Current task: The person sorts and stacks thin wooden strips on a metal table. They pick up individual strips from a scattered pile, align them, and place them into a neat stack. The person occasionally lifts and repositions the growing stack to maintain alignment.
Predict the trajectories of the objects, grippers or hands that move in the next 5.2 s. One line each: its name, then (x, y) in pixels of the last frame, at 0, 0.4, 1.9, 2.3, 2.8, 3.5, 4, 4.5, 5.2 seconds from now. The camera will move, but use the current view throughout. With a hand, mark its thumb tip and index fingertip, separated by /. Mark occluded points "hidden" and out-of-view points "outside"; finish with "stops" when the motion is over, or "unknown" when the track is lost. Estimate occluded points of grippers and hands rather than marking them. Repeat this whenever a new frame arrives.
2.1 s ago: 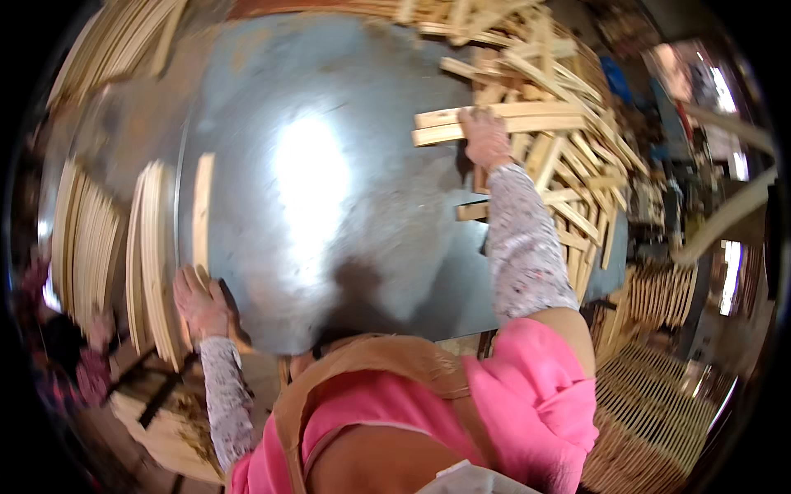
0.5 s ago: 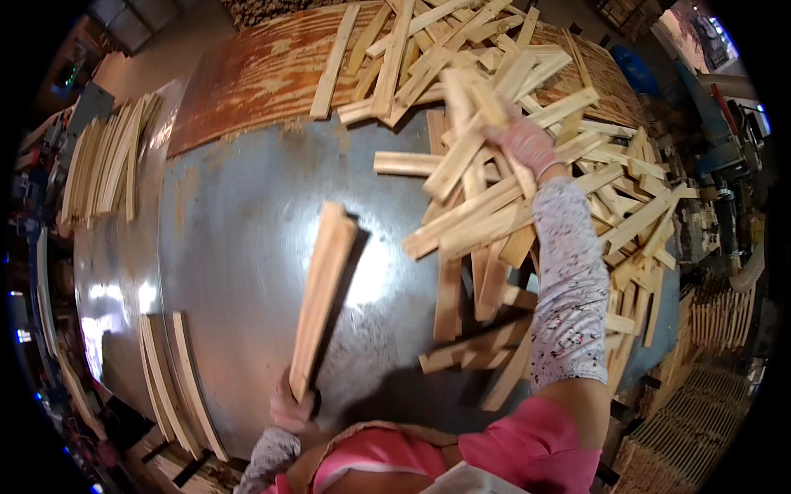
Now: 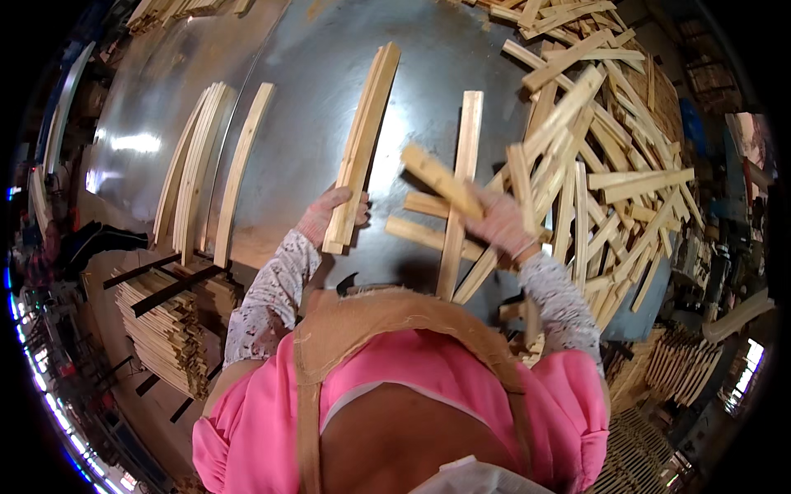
pair of wooden strips: (361, 146) (349, 164) (334, 154) (284, 170) (284, 170) (294, 150) (293, 160) (293, 182) (293, 182)
thin wooden strip: (442, 183) (349, 207) (341, 164) (306, 193) (306, 193) (308, 161) (307, 172) (300, 195) (300, 195)
curved wooden strip: (462, 188) (462, 188) (443, 183) (298, 186) (222, 184) stops
narrow wooden strip: hidden hidden hidden hidden (504, 163) (498, 115) (338, 191) (313, 196) (313, 196)
pair of flat wooden strips: (439, 225) (439, 225) (439, 225) (439, 225) (439, 225) (439, 225) (439, 225) (469, 234) (408, 229)
pair of curved wooden strips: hidden hidden hidden hidden hidden hidden hidden (553, 255) (546, 226)
left hand: (346, 190)/(359, 190) (344, 232)/(349, 210) (318, 235)/(290, 204) (255, 216)/(247, 187) (272, 218)/(248, 186) (301, 223)/(282, 192) (305, 213)/(288, 190) (341, 224)/(324, 189) (345, 288)/(333, 251)
right hand: (464, 215)/(469, 176) (347, 162)/(361, 156) (433, 235)/(452, 217) (326, 178)/(310, 161) (477, 215)/(507, 208) (486, 139)/(509, 120) (331, 220)/(327, 204) (509, 240)/(547, 231) (545, 306)/(567, 287)

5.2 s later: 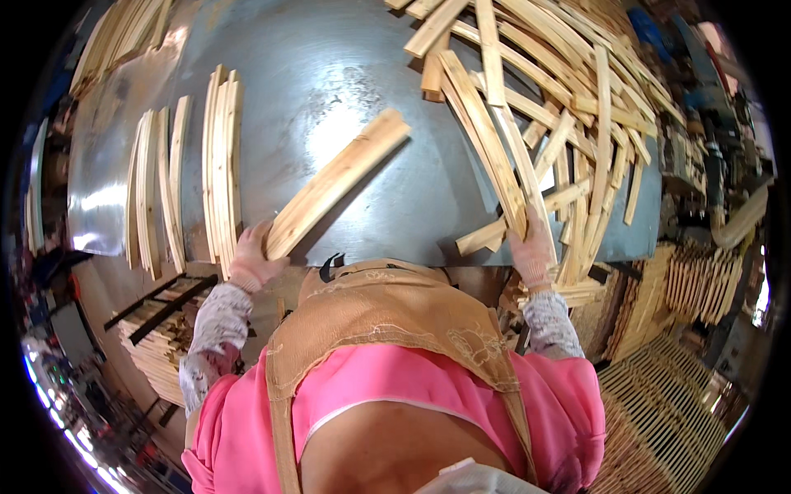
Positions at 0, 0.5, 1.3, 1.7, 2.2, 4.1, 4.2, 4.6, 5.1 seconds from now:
pale wooden strip: (177, 179) (177, 179) (177, 179) (177, 179) (177, 179) (177, 179) (181, 169) (196, 158) (199, 152)
pair of wooden strips: (213, 167) (213, 167) (229, 170) (213, 171) stops
curved wooden strip: (166, 191) (166, 191) (166, 191) (166, 191) (166, 191) (166, 191) (160, 162) (183, 156) (189, 152)
pair of flat wooden strips: (336, 183) (293, 169) (268, 170) (268, 170) (268, 170) hidden hidden hidden hidden
pair of curved wooden strips: (486, 142) (428, 200) (257, 171) (186, 195) (171, 212) (163, 198) (166, 167) (186, 158) hidden
left hand: (285, 256)/(268, 223) (266, 205)/(307, 207) (224, 221)/(211, 212) (191, 206)/(180, 174) (188, 205)/(171, 203) (178, 170)/(177, 166) (167, 190)/(162, 192) (194, 209)/(182, 199) (198, 209)/(175, 196)
right hand: (512, 232)/(532, 204) (484, 298)/(494, 266) (256, 242)/(276, 200) (283, 161)/(247, 149) (267, 130)/(265, 107) (257, 152)/(261, 146) (292, 54)/(295, 58) (305, 141)/(316, 132) (409, 133)/(429, 117)

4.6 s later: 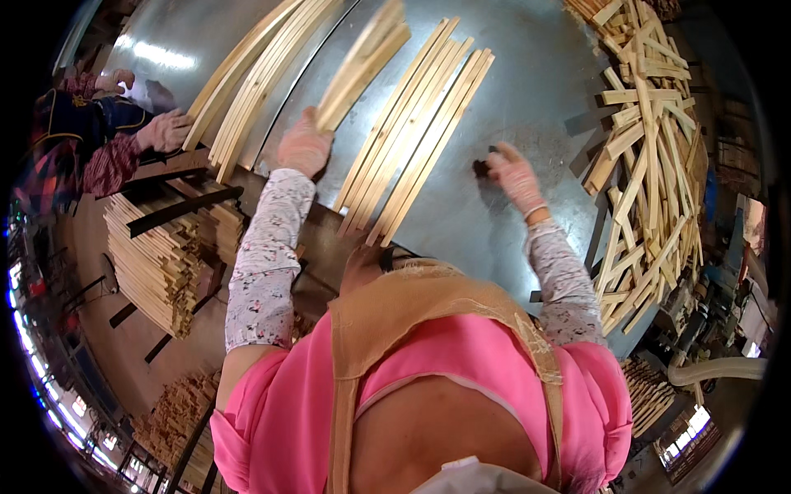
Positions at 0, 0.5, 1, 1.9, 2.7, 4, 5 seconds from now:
pale wooden strip: (361, 80) (381, 81) (352, 111) stops
curved wooden strip: (352, 68) (383, 75) (380, 113) stops
pale wooden strip: hidden (609, 282) (577, 243) (472, 141) (454, 153) (454, 153) hidden
thin wooden strip: hidden hidden hidden (626, 163) (469, 158) stops
flat wooden strip: hidden hidden hidden hidden (589, 186) (494, 145) (470, 150)
knotty wooden strip: hidden hidden hidden hidden (593, 205) (577, 210) (594, 177)
left hand: (325, 133)/(310, 110) (337, 139)/(315, 106) (524, 218)/(527, 192) (459, 180)/(450, 149) (431, 212)/(428, 195) (439, 218)/(431, 202) (536, 181)/(547, 157)
right hand: (495, 154)/(495, 147) (565, 204)/(579, 199) (571, 268)/(573, 252) (607, 158)/(629, 158) (576, 228)/(557, 222) (566, 216)/(569, 207) (620, 225)/(628, 210)

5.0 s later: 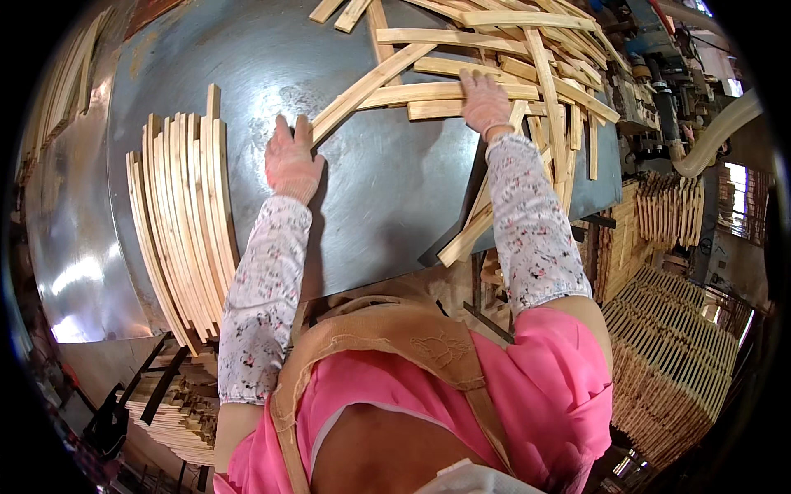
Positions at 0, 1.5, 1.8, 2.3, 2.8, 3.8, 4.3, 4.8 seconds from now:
pale wooden strip: (148, 251) (148, 251) (148, 251) (148, 251) (167, 267) hidden hidden hidden
knotty wooden strip: (365, 89) (379, 196) (249, 199) (238, 227) hidden hidden hidden hidden
pale wooden strip: hidden (470, 177) (466, 169) (250, 217) (256, 222) (281, 180) (238, 225) (237, 232)
small bundle of wooden strips: hidden hidden hidden hidden hidden (139, 256) (152, 239) (152, 252)
left hand: (311, 156)/(299, 127) (371, 238)/(353, 229) (267, 241)/(245, 216) (183, 252)/(178, 239) (159, 296)/(152, 286) (145, 290)/(133, 292) (157, 251)/(136, 247) (162, 239)/(139, 219)
right hand: (463, 96)/(459, 73) (394, 214)/(404, 197) (447, 164)/(456, 165) (266, 205)/(268, 197) (252, 215)/(270, 209) (287, 166)/(301, 156) (250, 222)/(265, 204) (252, 223)/(270, 207)

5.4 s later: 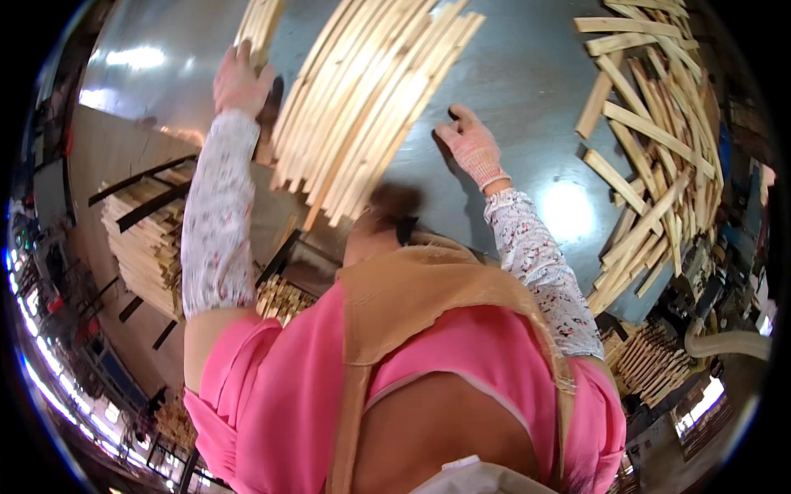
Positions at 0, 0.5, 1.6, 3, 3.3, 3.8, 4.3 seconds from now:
small bundle of wooden strips: (256, 43) (241, 81) (246, 65) (240, 49) stops
wide wooden strip: hidden hidden (651, 152) (598, 131) (536, 152) (424, 102) (283, 49)
curved wooden strip: hidden hidden (600, 135) (600, 135) (598, 136) (444, 125) (415, 124)
left hand: (269, 68)/(244, 44) (307, 184)/(264, 194) (245, 167)/(220, 153) (540, 139)/(522, 111) (515, 137)/(511, 143) (422, 98)/(398, 85) (267, 91)/(253, 62)
right hand: (442, 125)/(455, 111) (577, 109)/(605, 111) (505, 162)/(525, 143) (554, 149)/(555, 140) (591, 143)/(591, 144) (445, 143)/(463, 129) (422, 140)/(434, 118)

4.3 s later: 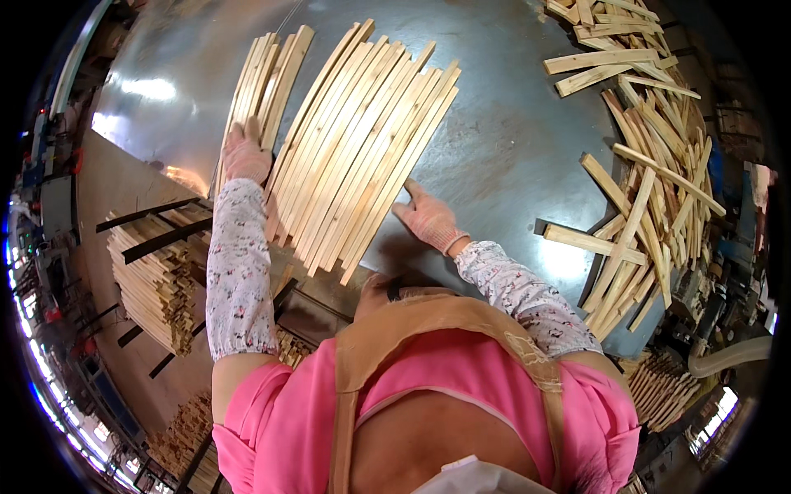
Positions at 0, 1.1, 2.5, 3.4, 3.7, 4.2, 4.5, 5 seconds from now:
wide wooden strip: (277, 111) (244, 119) hidden hidden hidden hidden hidden hidden
pair of pale wooden strips: (599, 68) (599, 68) (606, 46) (488, 35) outside outside (571, 23) (528, 101)
pair of tan wooden strips: hidden hidden (593, 88) (533, 120) (588, 101) (552, 71) (598, 95) (545, 149)
long flat wooden strip: hidden hidden hidden hidden hidden (621, 155) (576, 149) (523, 165)
left hand: (264, 149)/(251, 120) (285, 159)/(272, 148) (586, 45)/(588, 26) (472, 76)/(450, 66) (485, 3)/outside (515, 7)/outside (563, 36)/(555, 18) (515, 144)/(500, 115)
right hand: (400, 200)/(413, 178) (421, 170)/(433, 141) (587, 110)/(597, 110) (527, 135)/(540, 128) (575, 98)/(586, 103) (557, 89)/(565, 85) (592, 87)/(597, 91) (541, 156)/(547, 146)

